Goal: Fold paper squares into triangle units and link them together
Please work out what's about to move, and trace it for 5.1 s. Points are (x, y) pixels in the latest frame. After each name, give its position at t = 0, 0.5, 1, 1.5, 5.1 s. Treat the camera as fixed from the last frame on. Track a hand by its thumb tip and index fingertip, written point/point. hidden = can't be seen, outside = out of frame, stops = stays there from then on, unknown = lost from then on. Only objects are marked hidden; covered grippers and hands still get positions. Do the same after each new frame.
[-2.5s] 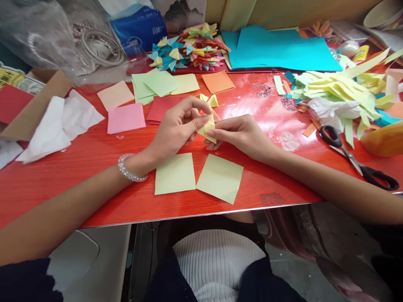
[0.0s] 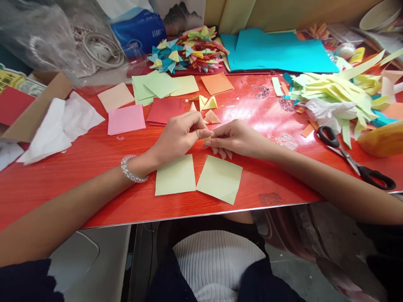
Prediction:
small yellow folded paper triangle: (208, 137) (209, 133) (207, 131) (207, 121) (227, 103)
left hand: (217, 131)/(203, 137) (215, 130)/(204, 137) (211, 124)/(199, 135) (203, 121)/(210, 121) unknown
right hand: (204, 144)/(214, 154) (203, 142)/(213, 150) (206, 135)/(210, 146) (211, 129)/(212, 132) (238, 97)/(233, 102)

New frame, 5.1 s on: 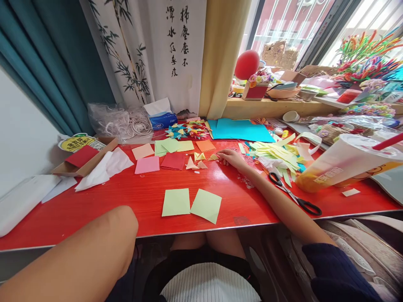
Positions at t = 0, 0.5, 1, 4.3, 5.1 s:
light green paper square: (176, 202) (176, 202) (176, 202) hidden (206, 163)

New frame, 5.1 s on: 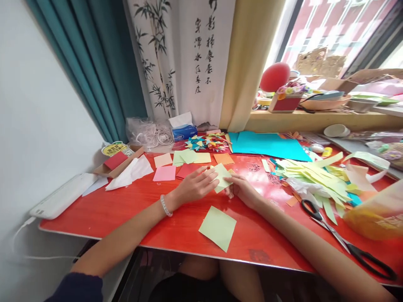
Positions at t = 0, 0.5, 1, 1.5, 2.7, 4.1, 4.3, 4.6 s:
light green paper square: (221, 177) (213, 174) (215, 177) (214, 174) (216, 176) (219, 180) (216, 184) (214, 184)
left hand: (212, 184)/(219, 181) (210, 174)/(211, 178) (213, 175)/(206, 178) (214, 175)/(212, 169) (214, 178)/(213, 175) (215, 178)/(211, 178) (215, 178)/(212, 182) (213, 176)/(211, 182)
right hand: (224, 177)/(224, 181) (218, 182)/(212, 177) (213, 186)/(213, 182) (218, 179)/(216, 183) (217, 180)/(217, 187) (216, 183)/(214, 194) (213, 186)/(212, 199) (216, 182)/(215, 198)

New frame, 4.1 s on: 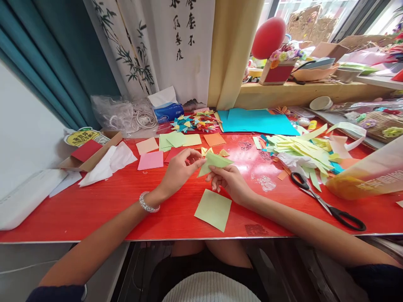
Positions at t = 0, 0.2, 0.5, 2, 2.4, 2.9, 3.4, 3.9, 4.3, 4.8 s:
light green paper square: (212, 163) (209, 168) (207, 168) (205, 167) (207, 160) (208, 157) (211, 157) (209, 170) (208, 174) (214, 163)
left hand: (208, 161)/(204, 162) (207, 162)/(205, 167) (205, 160)/(203, 166) (204, 159)/(201, 165) (213, 167)/(209, 171) (208, 163)/(202, 171) (202, 161)/(203, 167) (207, 164)/(208, 154) (203, 163)/(205, 149) (201, 170)/(213, 170)
right hand: (209, 167)/(208, 179) (206, 170)/(206, 184) (209, 166)/(209, 183) (216, 159)/(215, 174) (221, 154)/(219, 173) (218, 155)/(216, 167) (219, 154)/(213, 161) (210, 172)/(210, 175) (210, 167)/(207, 167) (217, 162)/(215, 160)

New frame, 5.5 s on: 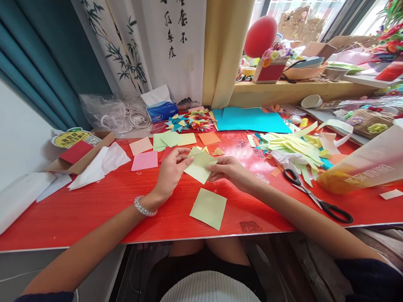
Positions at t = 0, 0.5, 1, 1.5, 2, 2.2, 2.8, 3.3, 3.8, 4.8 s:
light green paper square: (201, 166) (201, 165) (206, 163) (205, 157) (206, 169) (203, 172) (204, 174) stops
left hand: (195, 157)/(192, 151) (201, 161)/(200, 154) (193, 163)/(206, 156) (193, 163)/(204, 154) (201, 162)/(201, 156) (206, 165)/(204, 168) (205, 165)/(200, 169) (204, 163)/(200, 171) (207, 167)/(198, 174) (203, 164)/(200, 173)
right hand: (205, 167)/(205, 171) (206, 164)/(201, 165) (213, 155)/(209, 158) (210, 159)/(199, 162) (205, 165)/(205, 172) (205, 169)/(203, 176) (206, 166)/(207, 170) (204, 169)/(207, 177) (203, 172)/(211, 179) (201, 172)/(208, 181)

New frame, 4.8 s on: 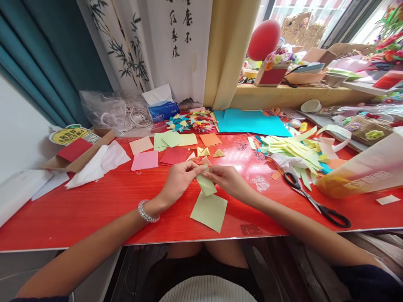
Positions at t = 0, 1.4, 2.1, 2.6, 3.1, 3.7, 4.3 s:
light green paper square: (206, 179) (204, 174) (204, 171) (206, 166) (207, 164) (206, 171) (208, 172)
left hand: (205, 166)/(202, 175) (204, 163)/(194, 173) (206, 167)/(198, 175) (206, 166)/(198, 178) (208, 169)/(199, 179) (202, 163)/(207, 156) (200, 159)/(206, 162)
right hand: (203, 174)/(210, 183) (202, 175)/(214, 183) (204, 171)/(204, 178) (206, 167)/(207, 176) (211, 161)/(212, 172) (208, 166)/(215, 176) (214, 159)/(216, 171)

